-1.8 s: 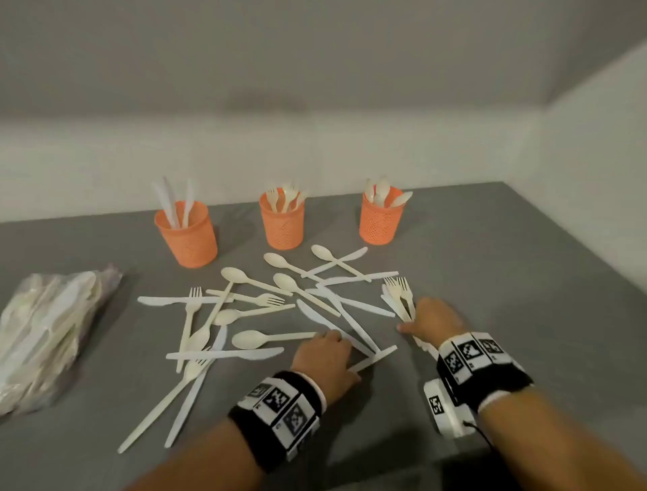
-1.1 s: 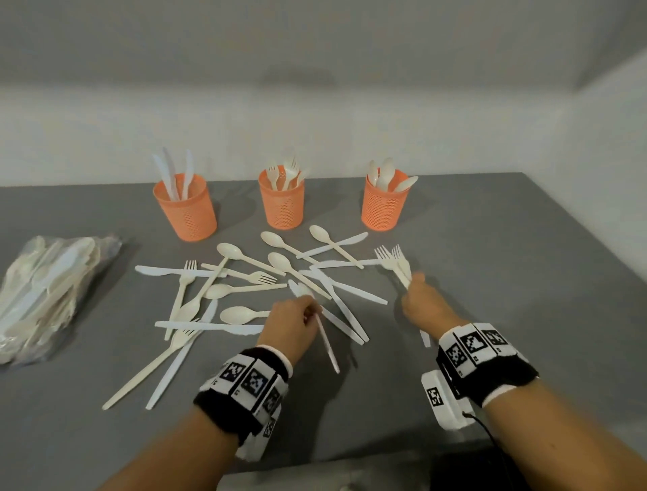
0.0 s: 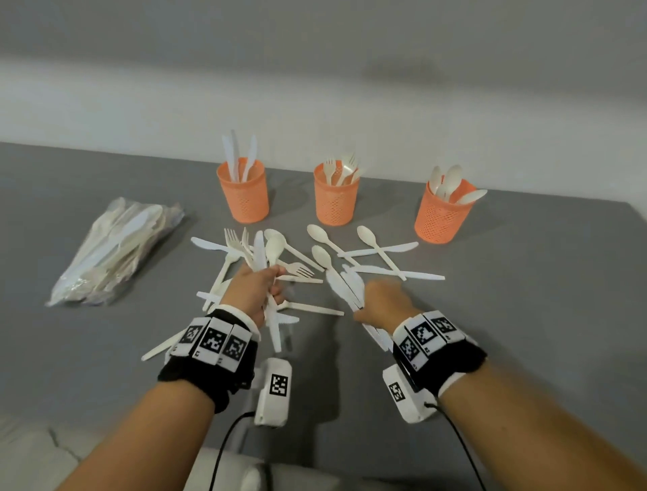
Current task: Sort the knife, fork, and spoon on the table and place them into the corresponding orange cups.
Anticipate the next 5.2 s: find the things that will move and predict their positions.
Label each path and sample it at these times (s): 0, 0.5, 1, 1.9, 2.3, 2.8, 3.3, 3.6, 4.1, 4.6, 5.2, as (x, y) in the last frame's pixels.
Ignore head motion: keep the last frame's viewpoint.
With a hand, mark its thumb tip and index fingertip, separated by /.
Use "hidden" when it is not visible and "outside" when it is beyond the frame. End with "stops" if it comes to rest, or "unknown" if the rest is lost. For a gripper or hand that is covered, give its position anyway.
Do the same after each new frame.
bunch of cream plastic forks: (251, 265) (232, 248) (204, 238) (200, 233) (200, 219) (188, 214) (162, 196) (160, 192) (183, 188) (193, 192) (193, 195)
cream plastic spoon: (272, 273) (250, 261) (223, 250) (217, 239) hidden hidden hidden hidden hidden hidden hidden
white plastic knife: (268, 291) (249, 279) (222, 270) (219, 255) (219, 227) (209, 226) (184, 216) (180, 213) (198, 206) (215, 207) (213, 208)
pair of white plastic knives: (361, 307) (363, 284) (335, 266) (310, 245) (247, 207) (249, 205) (245, 112) (231, 163) hidden hidden hidden
cream plastic spoon: (333, 245) (333, 245) (333, 245) (314, 241) (246, 215) (233, 223) hidden hidden hidden hidden hidden
cream plastic spoon: (293, 251) (293, 251) (293, 251) (294, 238) (234, 208) (217, 216) hidden hidden hidden hidden hidden
bunch of cream plastic spoons: hidden hidden hidden hidden hidden hidden (185, 195) (181, 193) (199, 185) stops
left hand: (278, 268)/(278, 265) (258, 259)/(258, 253) (229, 247)/(229, 250) (228, 231)/(219, 241) (234, 205)/(243, 214) (223, 200)/(236, 211) (199, 188)/(195, 204) (191, 183)/(191, 194) (212, 202)/(217, 186) (213, 192)/(229, 184) (217, 192)/(229, 181)
right hand: (355, 312)/(369, 300) (367, 292)/(366, 286) (326, 267)/(332, 271) (308, 246)/(317, 243) (224, 208)/(212, 208) (226, 212)/(218, 221) (230, 107)/(220, 119) (232, 134)/(245, 127) (188, 178)/(188, 185) (211, 178)/(207, 184) (214, 177)/(213, 185)

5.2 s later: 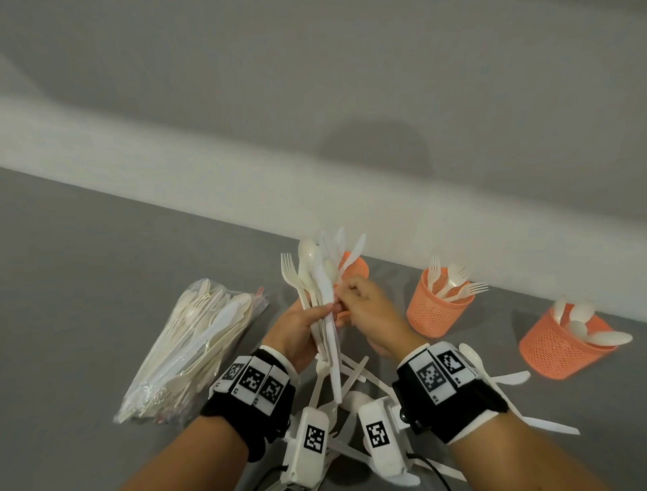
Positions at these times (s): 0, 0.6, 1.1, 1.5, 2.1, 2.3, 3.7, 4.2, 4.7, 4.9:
bunch of cream plastic forks: (305, 301) (297, 299) (292, 296) (332, 303) (399, 316) (444, 315) hidden hidden hidden hidden
white plastic knife: (330, 322) (335, 315) (373, 195) (345, 256) hidden hidden hidden hidden hidden hidden
white plastic knife: (497, 380) (497, 380) (497, 380) (497, 380) (497, 380) (497, 380) (497, 380) (497, 380) (497, 380) (484, 405)
bunch of cream plastic spoons: (317, 289) (312, 289) (305, 294) (315, 294) (378, 307) (383, 312) hidden hidden (581, 328) (581, 328)
left hand: (338, 305)/(344, 288) (327, 293)/(341, 296) (320, 289)/(326, 288) (331, 297)/(331, 294) (396, 325)/(399, 309) (392, 315)/(403, 315) unknown
right hand: (335, 285)/(332, 294) (331, 318)/(331, 320) (374, 222)/(365, 217) (372, 244)/(369, 229) (392, 295)/(384, 307) (434, 280)/(423, 288) unknown

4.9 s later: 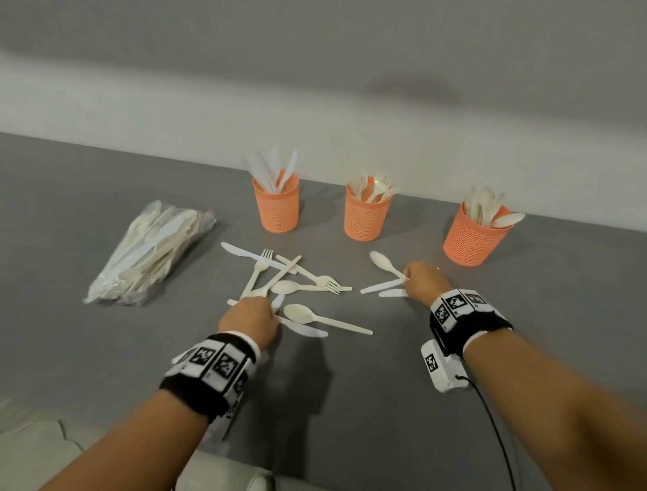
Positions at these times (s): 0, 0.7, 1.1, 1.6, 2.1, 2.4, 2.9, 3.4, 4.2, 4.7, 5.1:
cream plastic spoon: (399, 274) (422, 289) (395, 288) (395, 272) (340, 259) (343, 249) (295, 263) hidden hidden hidden hidden
white plastic knife: (392, 283) (393, 291) (393, 291) (395, 293) (333, 284) (318, 272) hidden hidden hidden hidden hidden
white plastic knife: (412, 294) (412, 294) (412, 294) (404, 289) (384, 280) (384, 280) (384, 280) (370, 290) (204, 238) (189, 243) (199, 249)
white plastic knife: (278, 319) (313, 314) (322, 322) (323, 282) (313, 269) (299, 262) hidden hidden hidden hidden hidden
cream plastic spoon: (326, 320) (326, 320) (322, 344) (321, 302) (317, 278) (307, 274) hidden hidden hidden hidden hidden
cream plastic spoon: (273, 280) (273, 280) (273, 280) (273, 280) (273, 280) (273, 280) (273, 280) (273, 280) (267, 286) (288, 270) (308, 293)
cream plastic spoon: (309, 288) (309, 288) (309, 288) (309, 288) (309, 288) (309, 288) (309, 288) (309, 288) (309, 288) (308, 296) (316, 302)
left hand: (276, 314)/(271, 325) (318, 311)/(320, 306) (329, 329)/(323, 323) (327, 294)/(330, 292) (335, 255)/(339, 280) (314, 254)/(323, 265) (296, 253)/(295, 253) (252, 245)/(253, 253) (228, 258)/(230, 251) (211, 263)/(215, 249) (222, 259)/(219, 260)
right hand: (410, 283)/(407, 282) (421, 298)/(420, 287) (411, 301)/(398, 295) (404, 289)/(403, 289) (334, 285)/(331, 283) (331, 260)/(325, 269) (325, 262)/(324, 276) (372, 297)/(374, 295) (282, 273)/(273, 271) (308, 280)/(296, 283) (311, 298)/(315, 292)

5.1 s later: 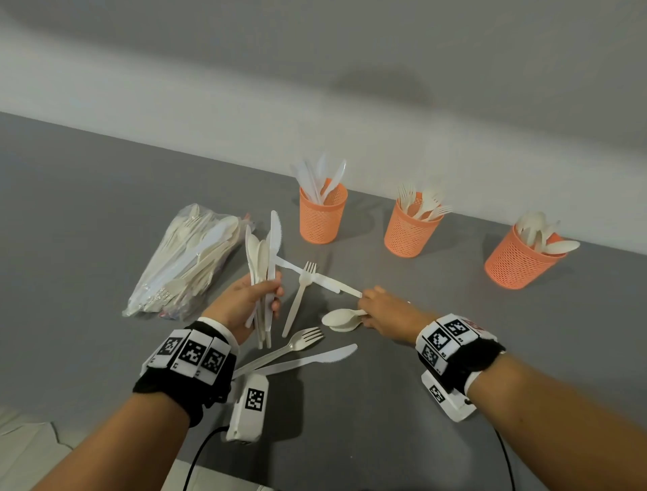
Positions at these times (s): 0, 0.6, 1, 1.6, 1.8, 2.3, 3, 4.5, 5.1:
cream plastic spoon: (358, 313) (356, 318) (365, 307) (244, 292) (229, 299) (263, 316) hidden hidden hidden
cream plastic spoon: (361, 321) (366, 328) (368, 311) (240, 293) (227, 300) (260, 312) hidden hidden hidden
cream plastic fork: (278, 353) (278, 353) (278, 353) (278, 353) (266, 362) (366, 368) (259, 316) hidden hidden
white plastic knife: (303, 360) (303, 360) (303, 360) (303, 360) (297, 362) (361, 357) (258, 301) hidden hidden
white plastic knife: (303, 272) (303, 272) (303, 272) (303, 272) (303, 272) (303, 272) (303, 272) (271, 275) (286, 276)
cream plastic fork: (299, 297) (299, 297) (299, 297) (299, 297) (299, 297) (299, 297) (299, 297) (263, 281) hidden
cream plastic fork: (352, 291) (352, 291) (352, 291) (352, 291) (352, 291) (352, 291) (352, 291) (352, 291) (351, 313)
bunch of cream plastic spoons: hidden hidden hidden hidden hidden hidden (242, 300) (246, 279) (263, 271)
left hand: (280, 278)/(280, 279) (293, 278)/(284, 291) (298, 284)/(287, 301) (250, 268)/(252, 280) (238, 268)/(237, 284) (279, 291)/(275, 302) (266, 277)/(282, 288) (263, 258)/(273, 262) (289, 256)/(289, 261)
right hand: (362, 319)/(363, 312) (369, 330)/(361, 316) (363, 309)/(364, 309) (281, 301)/(270, 296) (283, 350)/(283, 351) (359, 357)/(361, 342) (256, 303)/(265, 316) (261, 266)/(261, 281) (357, 297)/(360, 298)

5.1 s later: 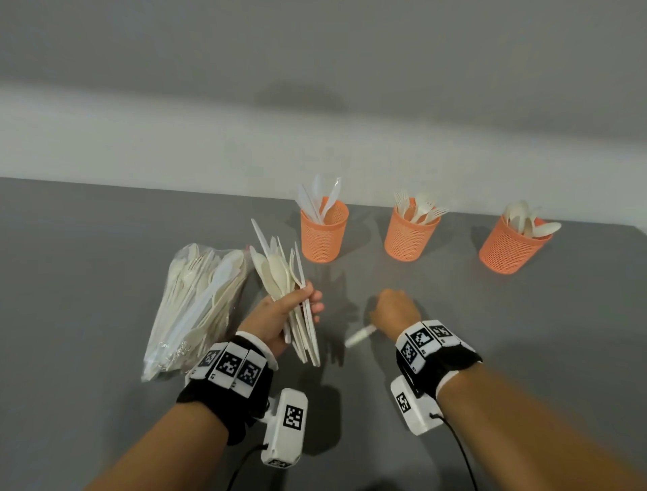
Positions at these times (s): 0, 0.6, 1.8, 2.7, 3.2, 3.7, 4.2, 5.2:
white plastic knife: (307, 304) (356, 297) hidden hidden hidden hidden hidden hidden
cream plastic fork: (373, 327) (358, 293) hidden hidden hidden hidden hidden hidden
bunch of white plastic knives: hidden hidden (458, 232) (434, 223) (419, 193) (369, 219) (359, 149) (325, 195)
bunch of cream plastic spoons: (289, 304) (335, 297) (406, 269) (388, 278) (364, 279) (333, 276) (304, 270) (311, 270)
bunch of cream plastic forks: hidden hidden (395, 255) (398, 270) (374, 273) (344, 268) (312, 263) (321, 260)
left hand: (313, 284)/(313, 288) (358, 278)/(370, 275) (418, 270)/(419, 253) (414, 283)/(413, 273) (387, 283)/(391, 269) (360, 279)/(360, 265) (326, 272)/(327, 260) (339, 265)/(339, 268)
right hand: (379, 310)/(380, 311) (363, 294)/(363, 281) (420, 218)/(423, 218) (405, 222)/(406, 222) (407, 175)/(402, 186) (340, 210)/(345, 220) (353, 131)/(347, 135) (321, 159)/(321, 162)

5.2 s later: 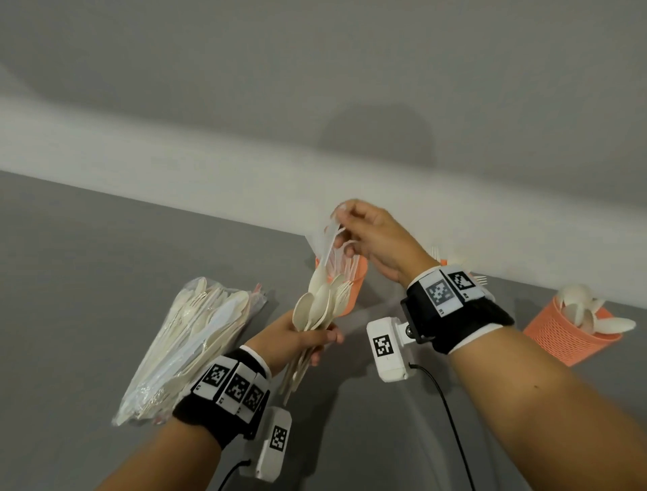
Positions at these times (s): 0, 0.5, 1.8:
bunch of cream plastic spoons: (308, 334) (299, 325) (379, 327)
bunch of cream plastic forks: (321, 324) (313, 317) (419, 308)
left hand: (340, 335)/(341, 337) (322, 307)/(334, 307) (436, 341)/(432, 330)
right hand: (337, 214)/(335, 219) (361, 246)/(361, 249) (406, 298)/(403, 304)

